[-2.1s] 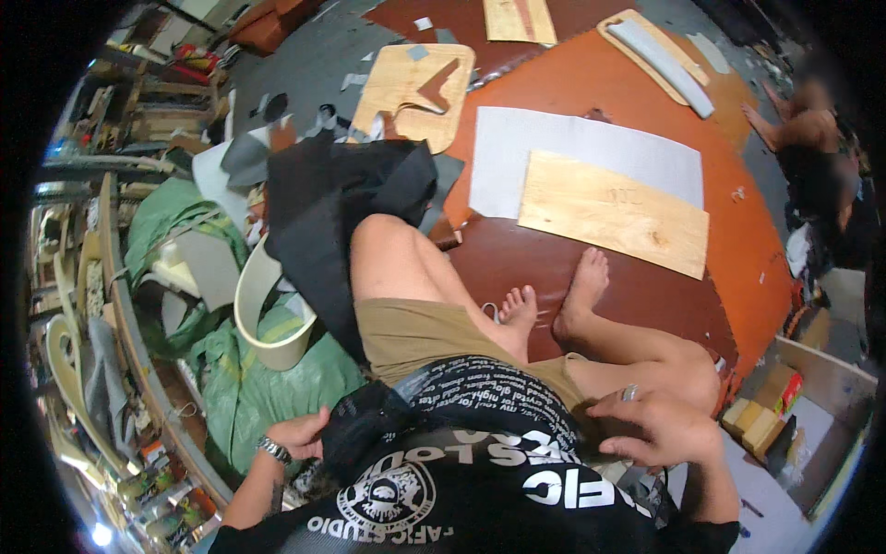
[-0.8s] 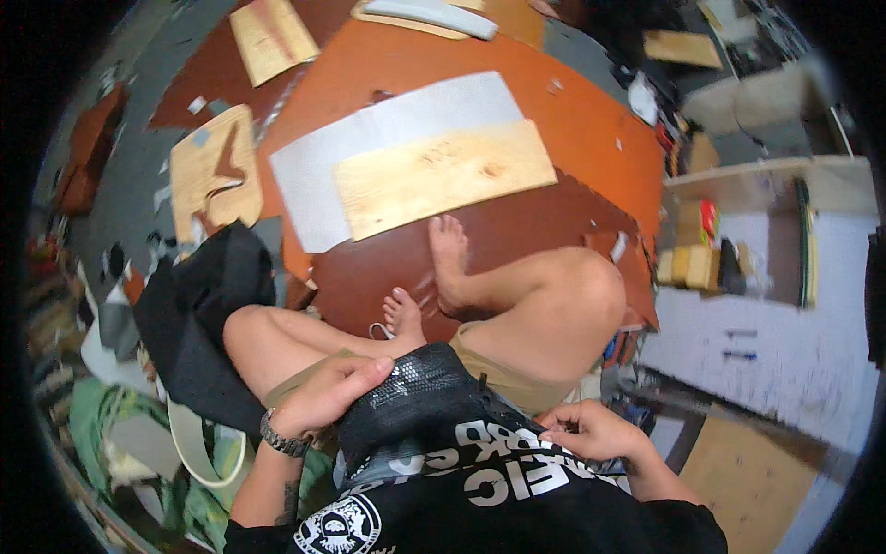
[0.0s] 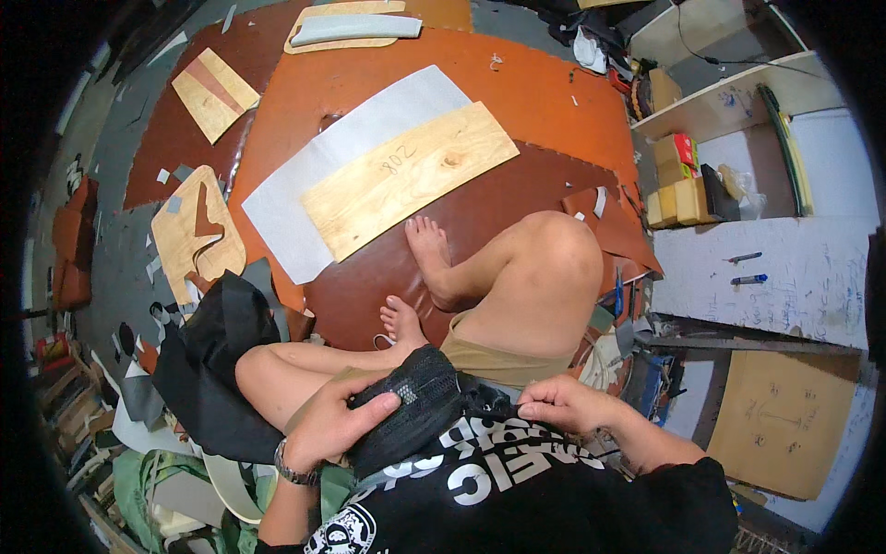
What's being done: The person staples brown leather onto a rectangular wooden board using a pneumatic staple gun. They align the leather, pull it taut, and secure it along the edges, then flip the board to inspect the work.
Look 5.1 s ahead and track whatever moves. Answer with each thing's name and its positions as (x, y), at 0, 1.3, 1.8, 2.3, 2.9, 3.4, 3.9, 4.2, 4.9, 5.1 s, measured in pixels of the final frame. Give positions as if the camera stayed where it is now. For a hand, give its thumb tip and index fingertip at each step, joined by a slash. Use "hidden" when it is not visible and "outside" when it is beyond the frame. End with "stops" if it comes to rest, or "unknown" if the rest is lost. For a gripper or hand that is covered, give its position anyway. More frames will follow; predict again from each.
left hand: (395, 398)/(395, 386) (478, 418)/(475, 391) (467, 425)/(466, 408) (467, 425)/(465, 410) (447, 413)/(442, 386) (368, 444)/(347, 395) (361, 474)/(363, 463) (366, 477)/(359, 472) (572, 400)/(563, 388) (561, 417)/(554, 407)
right hand: (516, 409)/(527, 418) (487, 390)/(480, 376) (489, 415)/(490, 397) (488, 411)/(482, 405) (513, 388)/(511, 386) (538, 428)/(532, 422) (422, 399)/(363, 336) (410, 442)/(363, 409) (594, 427)/(586, 388) (578, 410)/(574, 391)

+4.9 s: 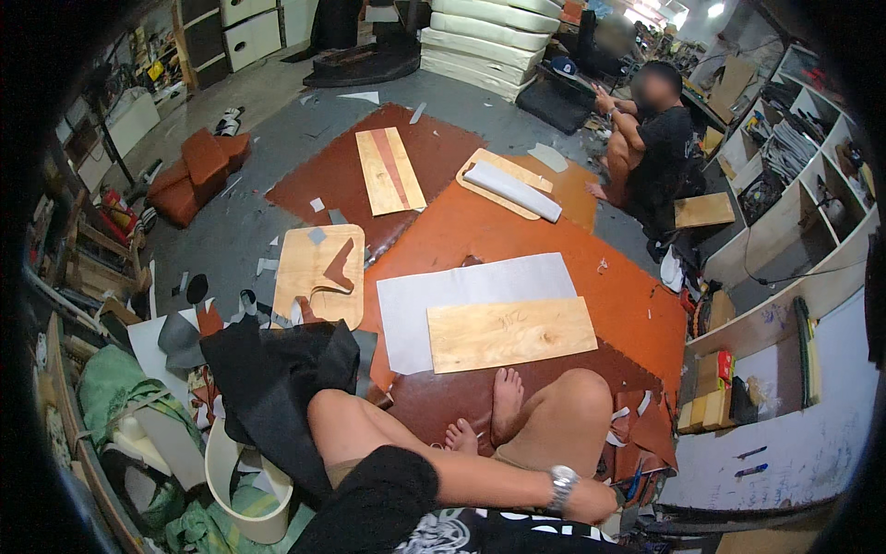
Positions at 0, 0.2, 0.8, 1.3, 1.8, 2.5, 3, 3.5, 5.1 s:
rectangular plywood board marked 208: (511, 331) (511, 331) (511, 331) (509, 336) (485, 300) (490, 331) (492, 351) (494, 368) (488, 373)
brown leather sheet with white backing: (479, 287) (479, 287) (479, 287) (479, 287) (479, 287) (485, 376) (503, 320) stops
left hand: (592, 526)/(586, 518) (577, 541)/(571, 535) (414, 378)/(418, 381) (416, 350)/(407, 363) (369, 321)/(368, 335) (373, 351)/(364, 352) (387, 347)/(371, 347) (384, 360)/(379, 345) (362, 360)/(351, 352)
right hand: outside/(595, 534) (582, 550)/(580, 540) (586, 396)/(591, 396) (575, 340)/(591, 340) (564, 313)/(573, 312) (571, 374)/(575, 376) (558, 376)/(574, 370) (569, 402)/(580, 392) (593, 408)/(606, 400)

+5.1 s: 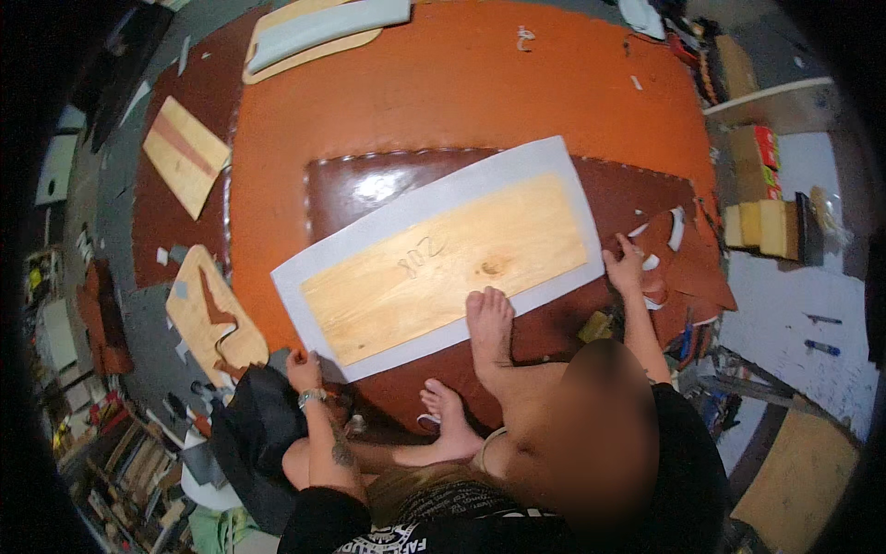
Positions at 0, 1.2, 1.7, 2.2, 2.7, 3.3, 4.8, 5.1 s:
rectangular plywood board marked 208: (446, 265) (445, 284) stops
brown leather sheet with white backing: (422, 202) (429, 223) (439, 214) (429, 214) (422, 218) (425, 215) (420, 221) (422, 225)
yellow and black pneumatic staple gun: (597, 327) (597, 327) (597, 327) (597, 327) (605, 328) (622, 270) (599, 286) (590, 270)
left hand: (309, 352)/(296, 350) (329, 347)/(317, 338) (467, 273)/(463, 257) (564, 287)/(582, 273) (550, 290)/(572, 275) (560, 238)/(554, 222) (554, 267)/(572, 251) (534, 275)/(550, 254)
right hand: (605, 250)/(619, 231) (574, 259)/(574, 252) (577, 279)/(585, 280) (582, 301)/(591, 293) (603, 355)/(616, 324) (609, 286)/(614, 280) (596, 302)/(599, 308) (588, 282)/(593, 288)

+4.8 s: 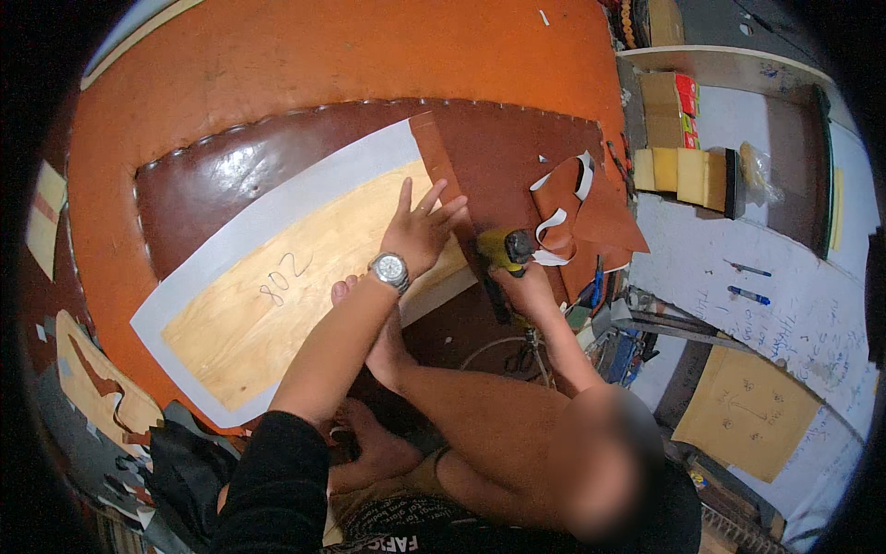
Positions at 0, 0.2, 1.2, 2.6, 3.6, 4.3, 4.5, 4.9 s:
yellow and black pneumatic staple gun: (504, 259) (494, 243) (258, 273) (197, 322) (239, 327) (230, 354) (232, 322) (234, 323)
left hand: (442, 234)/(461, 211) (419, 248)/(435, 219) (192, 347)/(186, 358) (244, 352)/(213, 344) (245, 381)/(246, 383) (266, 365)/(248, 370) (225, 341)/(203, 352) (220, 355)/(223, 358)
right hand: (496, 266)/(500, 272) (485, 249)/(491, 253) (272, 294)/(279, 264) (217, 340)/(226, 312) (256, 350)/(258, 318) (250, 366)/(252, 336) (252, 337)/(254, 308) (256, 337)/(255, 308)

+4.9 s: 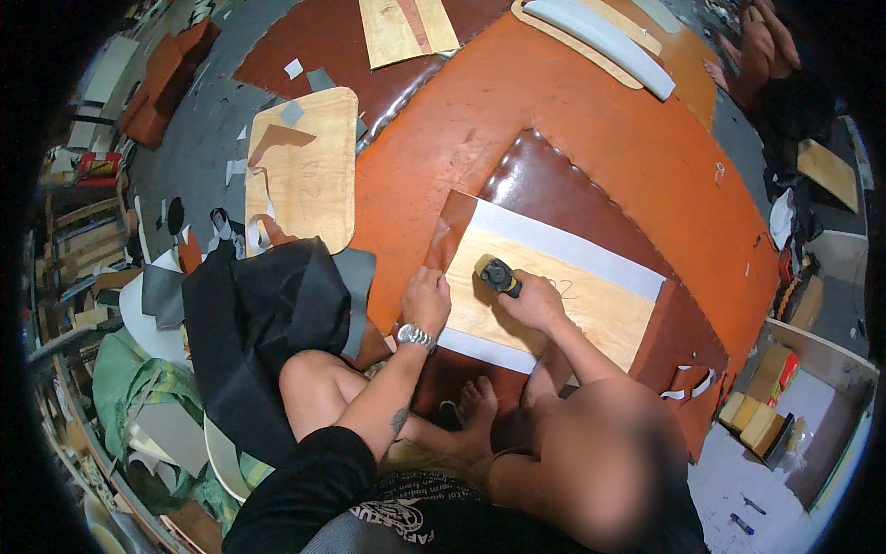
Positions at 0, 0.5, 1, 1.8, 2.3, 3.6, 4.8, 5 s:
rectangular plywood board marked 208: (565, 298) (565, 298) (565, 298) (551, 308) (524, 304) (467, 320) stops
brown leather sheet with white backing: (565, 248) (563, 246) (566, 247) (556, 245) (533, 243) (515, 252) (524, 283) (522, 283)
yellow and black pneumatic staple gun: (497, 276) (452, 260) (440, 298) (679, 337) (675, 340) (674, 342) (661, 335) (633, 338)
left hand: (442, 277)/(439, 281) (460, 308)/(450, 305) (477, 316)/(468, 313) (412, 233)/(408, 252) (373, 226)/(370, 265) (594, 270)/(592, 254) (590, 330)/(604, 305) (589, 330)/(603, 305)
right hand: (501, 298)/(510, 283) (461, 281)/(475, 272) (460, 312)/(473, 298) (668, 338)/(686, 336) (658, 350)/(679, 339) (603, 300)/(605, 286) (654, 342)/(664, 337) (632, 337)/(625, 339)

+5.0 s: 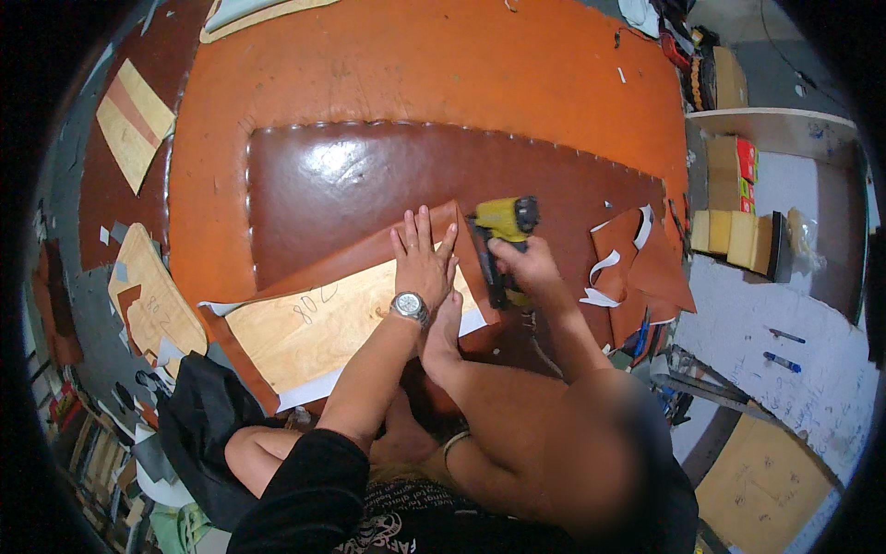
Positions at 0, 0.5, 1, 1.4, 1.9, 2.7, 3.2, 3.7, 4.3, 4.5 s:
rectangular plywood board marked 208: (346, 324) (346, 324) (346, 324) (335, 319) (479, 286) (497, 295) stops
brown leather sheet with white backing: (349, 265) (346, 263) (360, 257) (337, 264) (484, 237) (409, 197) (407, 198) (483, 240) (492, 243) (495, 245)
yellow and black pneumatic staple gun: (504, 238) (475, 235) (500, 163) (475, 117) stops
left hand: (454, 258)/(452, 224) (456, 256)/(452, 230) (262, 300)/(248, 290) (216, 329)/(224, 338) (347, 224)/(345, 213) (362, 225)/(362, 200) (363, 228)/(365, 199) (373, 225)/(380, 194) (371, 220)/(374, 213) (370, 222)/(376, 214)
right hand: (496, 241)/(496, 245) (462, 252)/(478, 255) (496, 192)/(501, 175) (406, 236)/(408, 219) (518, 228)/(530, 232) (424, 195)/(427, 189) (420, 194)/(424, 188) (393, 196)/(400, 190) (384, 224)/(389, 222) (385, 228)/(388, 226)

